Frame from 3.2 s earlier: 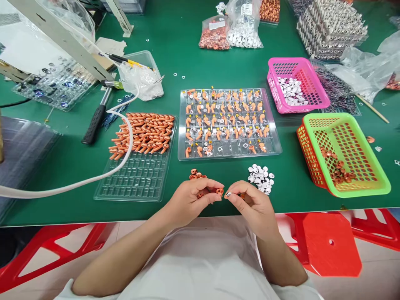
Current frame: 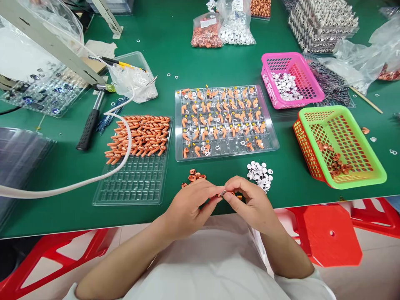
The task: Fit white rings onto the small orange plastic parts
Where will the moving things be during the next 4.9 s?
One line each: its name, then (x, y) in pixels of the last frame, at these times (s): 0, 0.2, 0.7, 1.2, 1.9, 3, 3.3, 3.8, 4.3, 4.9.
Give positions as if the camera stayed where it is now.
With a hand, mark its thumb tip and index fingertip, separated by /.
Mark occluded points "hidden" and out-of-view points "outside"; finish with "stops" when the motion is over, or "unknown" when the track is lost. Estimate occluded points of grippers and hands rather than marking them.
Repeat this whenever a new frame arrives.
orange earbud body with wired components: (236, 196) (236, 193) (235, 193) (235, 192) (233, 193) (226, 192) (225, 190) (224, 188) (222, 186) (225, 189)
left hand: (218, 198)/(229, 193) (218, 198)/(228, 191) (219, 196)/(225, 189) (218, 195)/(224, 187) (218, 195)/(227, 189) (215, 194)/(220, 188) (217, 191)/(218, 189) (216, 194)/(217, 195) (210, 192)/(217, 194) (219, 197)/(221, 193)

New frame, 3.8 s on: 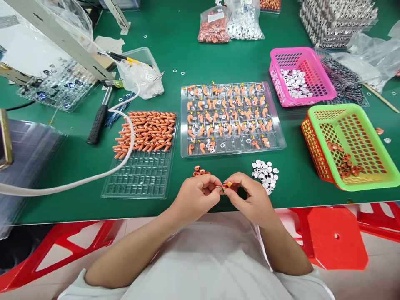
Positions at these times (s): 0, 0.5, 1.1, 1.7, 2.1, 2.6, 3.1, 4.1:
orange earbud body with wired components: (229, 185) (227, 184) (230, 186) (234, 190) stops
left hand: (221, 191)/(222, 192) (215, 189)/(221, 191) (224, 194)/(226, 190) stops
right hand: (227, 189)/(226, 188) (227, 189)/(225, 189) (230, 190)/(223, 188) (228, 195)/(227, 195) (228, 195)/(230, 197) stops

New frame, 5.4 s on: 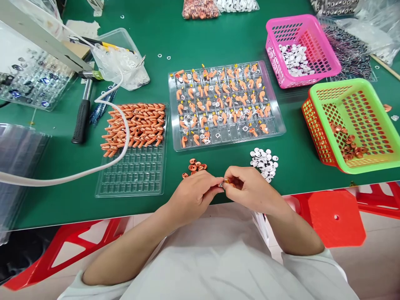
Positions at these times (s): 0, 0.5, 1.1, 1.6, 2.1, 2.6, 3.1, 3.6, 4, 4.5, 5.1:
orange earbud body with wired components: (232, 183) (230, 184) (230, 176) (225, 178) (224, 177) (221, 179) (225, 177) (225, 183) (229, 178) (233, 182) (231, 191)
left hand: (221, 187)/(225, 183) (218, 186)/(223, 184) (219, 185)/(223, 179) (222, 184)/(223, 180) (218, 183)/(223, 183) (213, 185)/(221, 186) (221, 180)/(226, 178) (219, 181)/(225, 180) (225, 184)/(230, 178) (223, 190)/(227, 183) (224, 198)/(230, 196)
right hand: (228, 186)/(231, 190) (225, 185)/(228, 190) (224, 182)/(226, 181) (226, 182)/(223, 179) (226, 180)/(223, 179) (224, 184)/(221, 182) (227, 181)/(225, 178) (225, 187)/(224, 184) (230, 182)/(229, 182) (227, 185)/(226, 188) (226, 195)/(220, 199)

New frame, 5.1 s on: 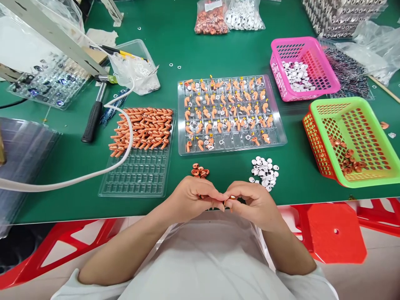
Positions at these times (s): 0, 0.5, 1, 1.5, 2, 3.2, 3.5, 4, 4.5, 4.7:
orange earbud body with wired components: (232, 197) (231, 191) (236, 187) (238, 188) (237, 190) (242, 179) stops
small round orange cap: (225, 192) (225, 193) (232, 187) (234, 188) (234, 190) hidden hidden hidden hidden hidden
left hand: (225, 204)/(231, 203) (225, 197)/(229, 195) (230, 186)/(234, 183) (230, 184)/(234, 187) (233, 192)/(239, 190) (241, 180)/(243, 175) (241, 182)/(244, 175) (237, 182)/(241, 178) (242, 183)/(244, 177) (240, 184)/(243, 178)
right hand: (227, 202)/(221, 205) (226, 194)/(222, 197) (237, 193)/(235, 183) (244, 189)/(239, 187) (248, 191)/(238, 190) (248, 187)/(245, 185) (248, 186)/(245, 184) (245, 186)/(240, 185) stops

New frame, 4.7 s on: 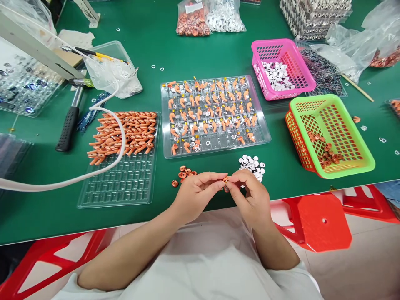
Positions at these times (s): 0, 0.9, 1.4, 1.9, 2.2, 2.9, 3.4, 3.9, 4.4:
orange earbud body with wired components: (226, 179) (220, 184) (218, 185) (218, 180) (219, 180) (222, 185) (220, 184) stops
left hand: (225, 183)/(229, 177) (219, 187)/(224, 182) (214, 189)/(220, 186) (218, 184)/(221, 181) (219, 182)/(220, 178) (219, 191)/(223, 186) (216, 188)/(223, 185) stops
right hand: (231, 183)/(227, 185) (225, 187)/(222, 186) (220, 188)/(221, 194) (224, 184)/(221, 186) (225, 184)/(222, 180) (226, 185)/(224, 186) (225, 188)/(222, 186) (224, 187)/(224, 191) (221, 188)/(222, 191)

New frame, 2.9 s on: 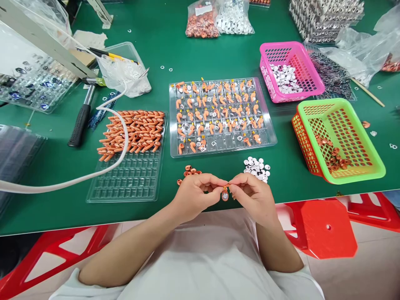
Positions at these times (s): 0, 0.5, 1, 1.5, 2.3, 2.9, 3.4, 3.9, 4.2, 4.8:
orange earbud body with wired components: (227, 186) (226, 185) (225, 186) (225, 183) (226, 178) (227, 177) (229, 178) (230, 175) (229, 178) (229, 183)
small round orange cap: (225, 196) (225, 193) (223, 193) (224, 191) (224, 188) (226, 185) (227, 183) (229, 181) (228, 184) (229, 188)
left hand: (225, 192)/(229, 187) (222, 189)/(229, 186) (221, 189)/(229, 185) (219, 189)/(227, 187) (224, 183)/(225, 180) (222, 183)/(227, 179) (222, 183)/(228, 179) (222, 186)/(234, 178) (224, 187)/(230, 183) (226, 189)/(229, 187)
right hand: (231, 186)/(230, 187) (230, 189)/(228, 187) (229, 188)/(230, 192) (226, 189)/(228, 192) (226, 192)/(220, 190) (228, 190)/(227, 183) (229, 190)/(227, 186) (231, 187)/(229, 179) (232, 191)/(228, 182) (232, 194)/(230, 185)

